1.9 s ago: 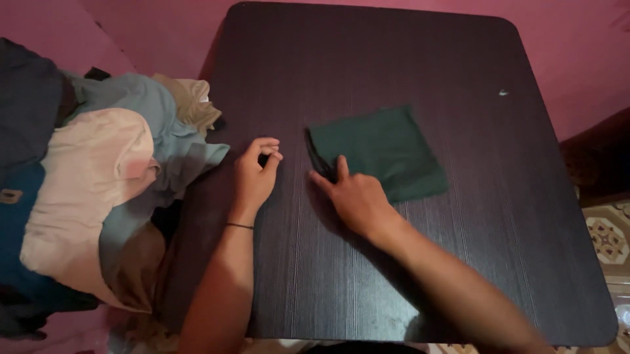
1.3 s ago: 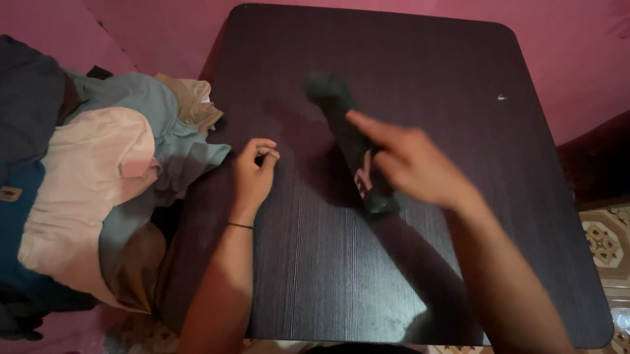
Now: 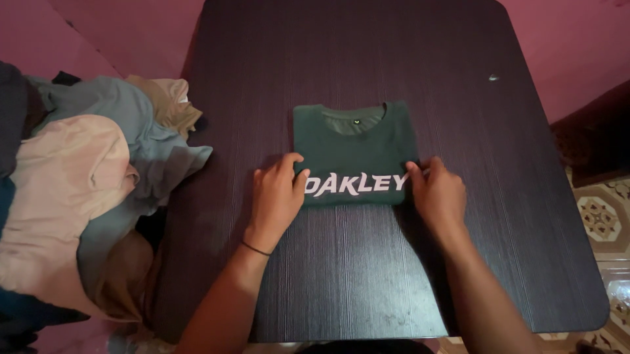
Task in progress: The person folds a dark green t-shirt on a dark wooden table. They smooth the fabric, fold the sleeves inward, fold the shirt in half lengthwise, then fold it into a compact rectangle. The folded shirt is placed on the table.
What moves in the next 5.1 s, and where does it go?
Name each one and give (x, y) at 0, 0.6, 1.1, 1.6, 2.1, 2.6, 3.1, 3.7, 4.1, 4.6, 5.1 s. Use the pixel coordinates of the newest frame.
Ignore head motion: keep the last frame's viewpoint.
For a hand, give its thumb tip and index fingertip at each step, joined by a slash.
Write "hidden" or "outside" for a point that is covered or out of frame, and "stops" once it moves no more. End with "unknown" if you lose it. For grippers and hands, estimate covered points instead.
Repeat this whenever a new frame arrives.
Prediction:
left hand: (307, 172)/(302, 161) (317, 177)/(307, 172) (316, 175)/(304, 169) (308, 180)/(298, 178) (347, 204)/(342, 174) (336, 210)/(332, 178) (334, 201)/(334, 179) (337, 201)/(333, 179) (341, 201)/(332, 174) (352, 167)/(335, 134) (321, 135)/(305, 106)
right hand: (409, 167)/(424, 175) (412, 175)/(424, 175) (402, 167)/(416, 159) (401, 173)/(419, 165) (376, 194)/(381, 165) (396, 188)/(412, 158) (351, 186)/(353, 147) (365, 147)/(385, 119) (369, 201)/(389, 165) (375, 203)/(391, 168) (373, 194)/(388, 167)

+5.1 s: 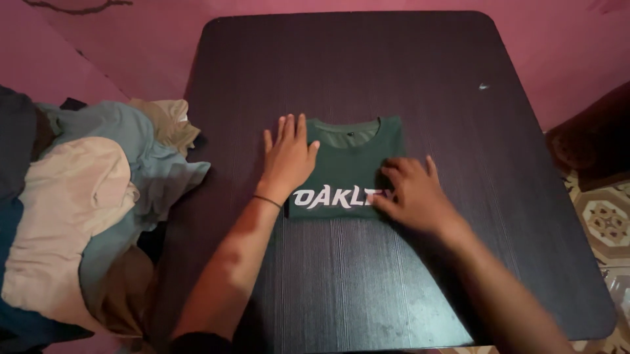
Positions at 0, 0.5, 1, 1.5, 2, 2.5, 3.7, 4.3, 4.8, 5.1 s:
dark green Oakley t-shirt: (348, 169) (348, 169) (348, 169) (348, 169) (348, 169) (348, 169) (348, 169) (314, 195) (277, 128) (263, 95)
left hand: (316, 144)/(300, 117) (333, 142)/(313, 121) (324, 137)/(313, 112) (316, 132)/(307, 111) (344, 160)/(342, 148) (349, 222)/(334, 174) (302, 251)/(304, 229) (297, 221)/(288, 187) (257, 144)/(253, 125) (251, 114)/(236, 112)
right hand: (371, 199)/(384, 172) (359, 137)/(375, 123) (377, 135)/(394, 114) (391, 132)/(404, 114) (369, 195)/(380, 165) (365, 220)/(373, 167) (376, 267)/(375, 219) (335, 229)/(339, 192) (291, 154)/(298, 125) (275, 120)/(285, 94)

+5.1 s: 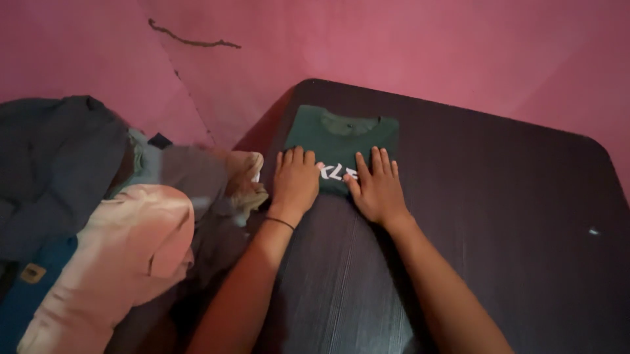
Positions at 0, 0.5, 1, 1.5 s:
dark green Oakley t-shirt: (340, 152) (344, 131) (348, 125) (347, 123)
left hand: (323, 166)/(309, 161) (329, 153)/(316, 145) (329, 155)/(323, 143) (334, 160)/(325, 142)
right hand: (345, 178)/(359, 156) (349, 152)/(367, 129) (355, 151)/(366, 142) (358, 150)/(366, 138)

